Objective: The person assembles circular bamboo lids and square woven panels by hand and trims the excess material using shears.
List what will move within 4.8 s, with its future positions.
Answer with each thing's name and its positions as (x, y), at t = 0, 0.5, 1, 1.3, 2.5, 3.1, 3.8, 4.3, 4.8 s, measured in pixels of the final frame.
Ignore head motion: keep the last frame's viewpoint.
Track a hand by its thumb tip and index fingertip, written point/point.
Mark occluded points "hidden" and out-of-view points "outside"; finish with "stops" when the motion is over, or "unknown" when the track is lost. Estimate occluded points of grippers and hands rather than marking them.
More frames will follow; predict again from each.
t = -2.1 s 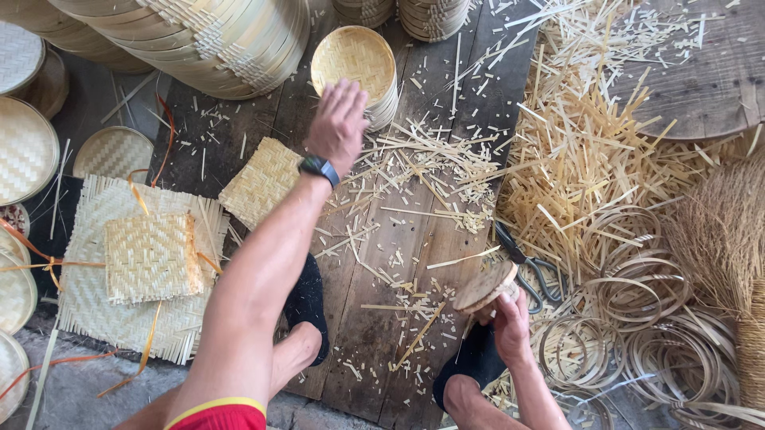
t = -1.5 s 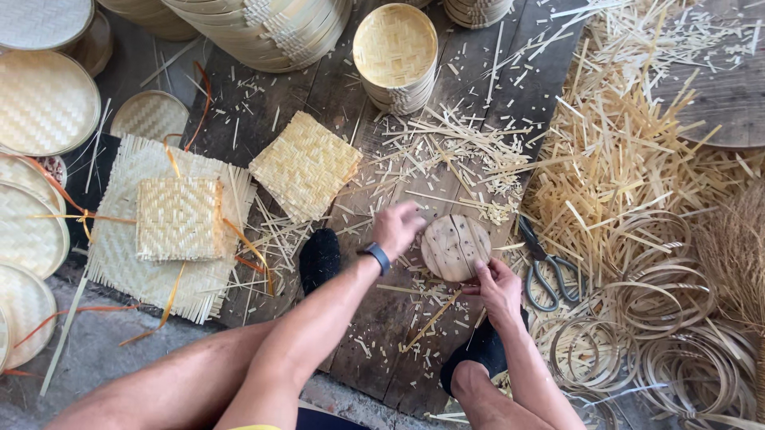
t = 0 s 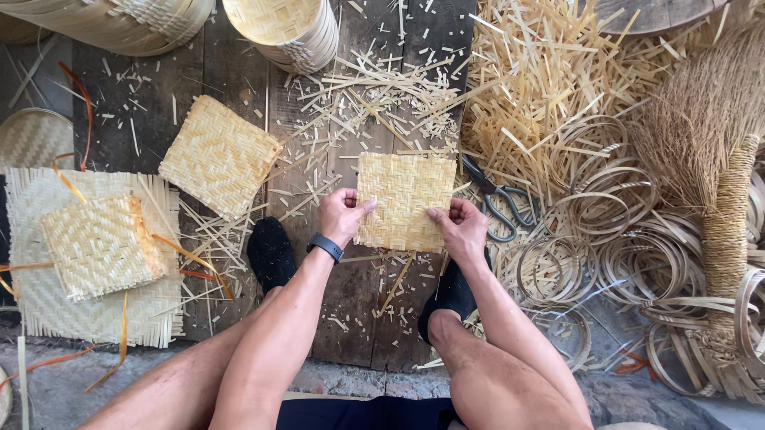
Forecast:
woven bamboo panel: (404, 202) (422, 191) (406, 197) (402, 191) stops
thin bamboo ring: hidden hidden hidden hidden hidden (620, 247) (619, 247) (585, 259) (576, 255)
thin bamboo ring: hidden hidden hidden hidden hidden (637, 252) (631, 254) (601, 267) (600, 265)
left hand: (374, 203)/(365, 200) (389, 216)/(387, 220) (380, 207)/(373, 203) (370, 199)/(359, 192) (344, 163)/(312, 144) (332, 182)/(311, 164) (340, 190)/(322, 168) (399, 221)/(388, 196) (542, 288)/(543, 252)
right hand: (430, 210)/(441, 202) (409, 238)/(412, 217) (406, 239)/(405, 209) (409, 234)/(409, 203) (512, 285)/(551, 260) (588, 267)/(581, 258) (596, 267)/(584, 254) (603, 244)/(598, 246) (600, 247)/(592, 247)

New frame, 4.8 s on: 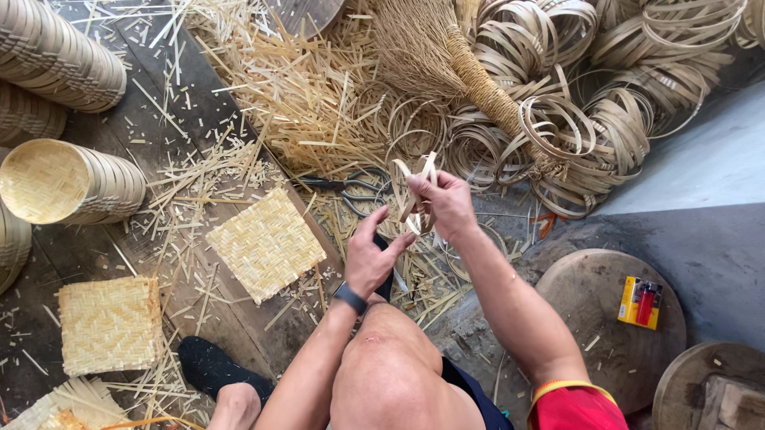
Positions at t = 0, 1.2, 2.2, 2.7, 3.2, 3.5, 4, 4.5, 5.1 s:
thin bamboo ring: (409, 195) (381, 210) (311, 260) (288, 293) (198, 262) (234, 259) (249, 263) (264, 245) (295, 235)
thin bamboo ring: (428, 189) (439, 162) hidden hidden hidden hidden hidden hidden hidden
left hand: (406, 235)/(388, 210) (377, 201)/(387, 195) (237, 229)/(253, 233) (160, 252)/(207, 282) (113, 270)/(144, 261) (152, 247)/(175, 257) (192, 237)/(199, 256) (208, 236)/(216, 238) (271, 250)/(263, 248)
right hand: (414, 178)/(415, 181) (429, 204)/(438, 196) (253, 233)/(239, 218) (212, 273)/(213, 263) (212, 185)/(219, 208) (229, 186)/(237, 215) (237, 202)/(278, 216) (279, 212)/(284, 212) (316, 215)/(317, 204)

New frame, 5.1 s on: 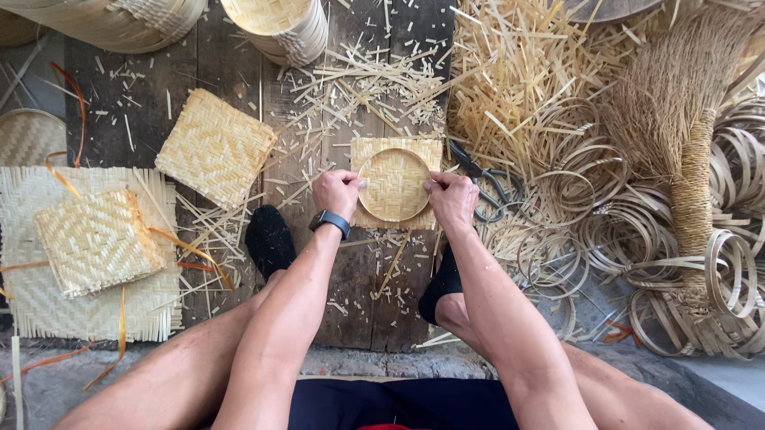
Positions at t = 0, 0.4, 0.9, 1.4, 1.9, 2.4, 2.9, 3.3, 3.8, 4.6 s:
woven bamboo panel: (396, 183) (396, 183) (396, 183) (396, 183) (402, 187) (409, 184) (412, 186) (401, 187) (420, 140) (429, 147)
left hand: (363, 182)/(356, 175) (358, 184)/(353, 174) (363, 183)/(357, 175) (363, 176)/(355, 174) (382, 160)/(382, 148) (390, 150)/(397, 143) (397, 146)/(400, 144) (396, 150)/(399, 152) (401, 131)/(405, 135) (405, 132)/(404, 138)
right hand: (429, 183)/(436, 174) (430, 176)/(434, 172) (432, 176)/(436, 174) (429, 179)/(434, 175) (408, 194)/(407, 215) (388, 210)/(391, 227) (385, 216)/(391, 228) (418, 166)/(428, 176) (423, 148)/(431, 141) (436, 155)/(434, 152)

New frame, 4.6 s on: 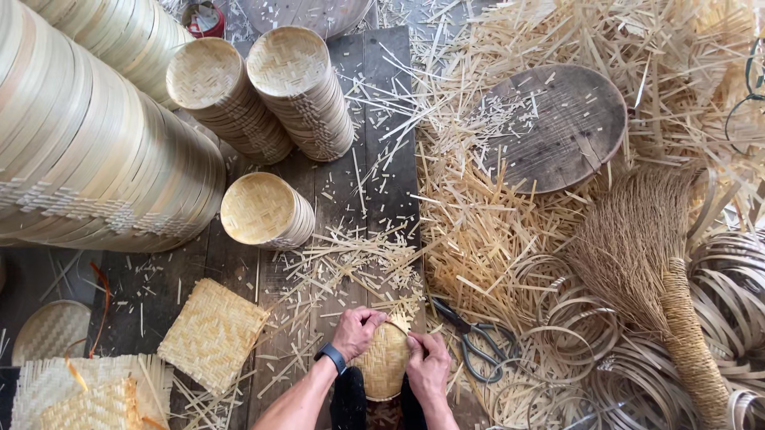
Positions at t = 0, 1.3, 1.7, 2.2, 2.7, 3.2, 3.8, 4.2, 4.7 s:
round wooden mold with handle: hidden hidden hidden hidden hidden (382, 363) (383, 375) (394, 359) (412, 356)
woven bamboo panel: (385, 357) (381, 392) (368, 383) (383, 387) (383, 378) (383, 369) (384, 375) (395, 355) (410, 350)
thin bamboo ring: (385, 360) (381, 390) (370, 384) (384, 386) (384, 377) (383, 367) (385, 377) (394, 360) (409, 354)
black metal shears: (475, 340) (475, 340) (475, 340) (475, 340) (475, 340) (475, 340) (475, 340) (479, 355) (507, 397)
left hand: (384, 315)/(385, 318) (351, 369)/(352, 372) (341, 371)/(344, 379) (352, 367)/(345, 368) (396, 361)/(385, 352) (393, 395)/(395, 377) (414, 387)/(391, 353) (412, 387)/(409, 354) (427, 379)/(409, 336)
right hand: (411, 338)/(411, 334) (358, 350)/(378, 347) (348, 349)/(368, 351) (361, 340)/(377, 335) outside outside (485, 406)/(498, 380) (489, 398)/(504, 362) (492, 420)/(519, 412)

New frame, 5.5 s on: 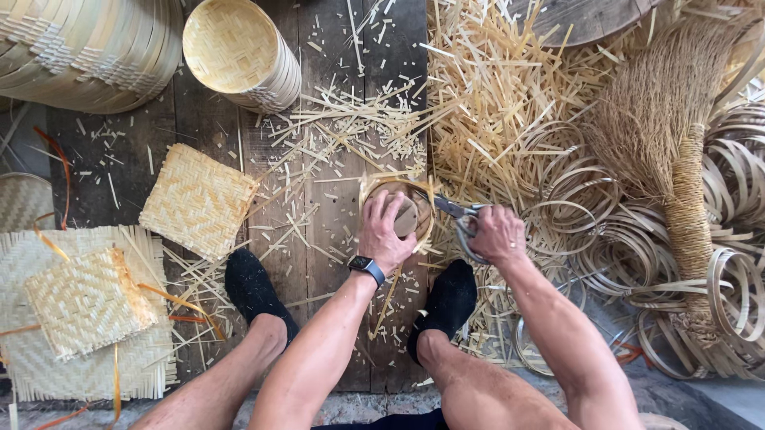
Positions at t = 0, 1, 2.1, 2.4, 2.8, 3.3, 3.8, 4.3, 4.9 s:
round wooden mold with handle: (400, 216) (400, 215) (396, 221) (389, 216) (395, 217) (396, 219) (396, 218) (395, 221) (396, 242)
woven bamboo panel: (398, 213) (397, 210) (393, 217) (388, 214) (391, 213) (392, 215) (393, 216) (393, 219) (398, 234)
thin bamboo ring: (398, 214) (397, 214) (393, 220) (388, 216) (391, 215) (392, 217) (393, 217) (393, 219) (398, 234)
black metal shears: (463, 217) (462, 212) (447, 213) (453, 216) (453, 212) (450, 215) (461, 219) (473, 210) (475, 202)
left hand: (412, 234)/(400, 193) (419, 231)/(404, 188) (410, 240)/(399, 194) (410, 238)/(402, 199) (404, 239)/(401, 193) (412, 238)/(405, 198) (402, 241)/(413, 209) (396, 246)/(412, 214) (400, 205)/(397, 198)
right hand: (471, 221)/(489, 215) (476, 219)/(494, 207) (451, 222)/(479, 201) (466, 225)/(483, 215) (470, 222)/(485, 211) (464, 225)/(481, 208) (470, 233)/(489, 213) (476, 218)/(493, 226) (423, 225)/(427, 222)

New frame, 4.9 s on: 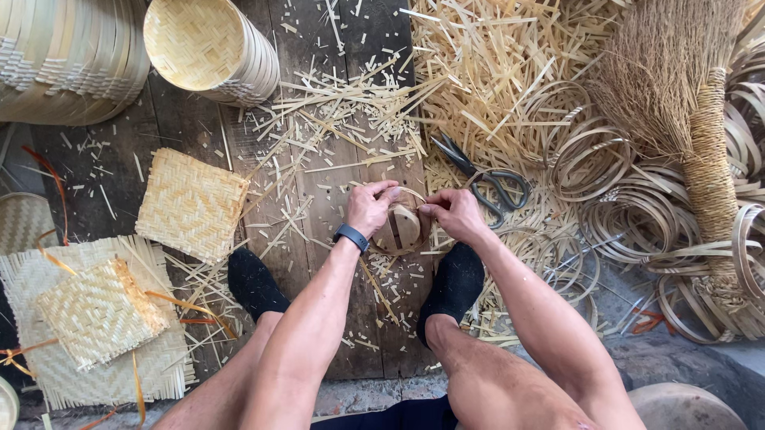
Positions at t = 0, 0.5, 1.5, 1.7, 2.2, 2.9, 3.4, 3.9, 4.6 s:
round wooden mold with handle: (398, 228) (394, 221) (396, 210) (396, 210) (403, 225) (397, 222) (402, 224) (387, 203) hidden
woven bamboo panel: (399, 220) (395, 219) (396, 212) (394, 212) (395, 211) (392, 205) (365, 223) (315, 212) (369, 251)
thin bamboo ring: (399, 220) (395, 219) (396, 212) (394, 212) (394, 210) (392, 204) (365, 223) (315, 212) (369, 251)
left hand: (399, 190)/(396, 183) (358, 192)/(356, 187) (384, 233)/(386, 227) (380, 234)/(383, 229) (383, 213)/(382, 203) (376, 202)/(378, 192) (335, 197)/(353, 210) (272, 198)/(274, 192) (343, 198)/(358, 205)
right hand: (423, 208)/(429, 205) (422, 216)/(429, 215) (418, 228)/(421, 233) (419, 231)/(420, 235) (389, 235)/(417, 212) (379, 235)/(411, 215) (404, 233)/(418, 212) (420, 211)/(413, 200) (386, 215)/(383, 194)

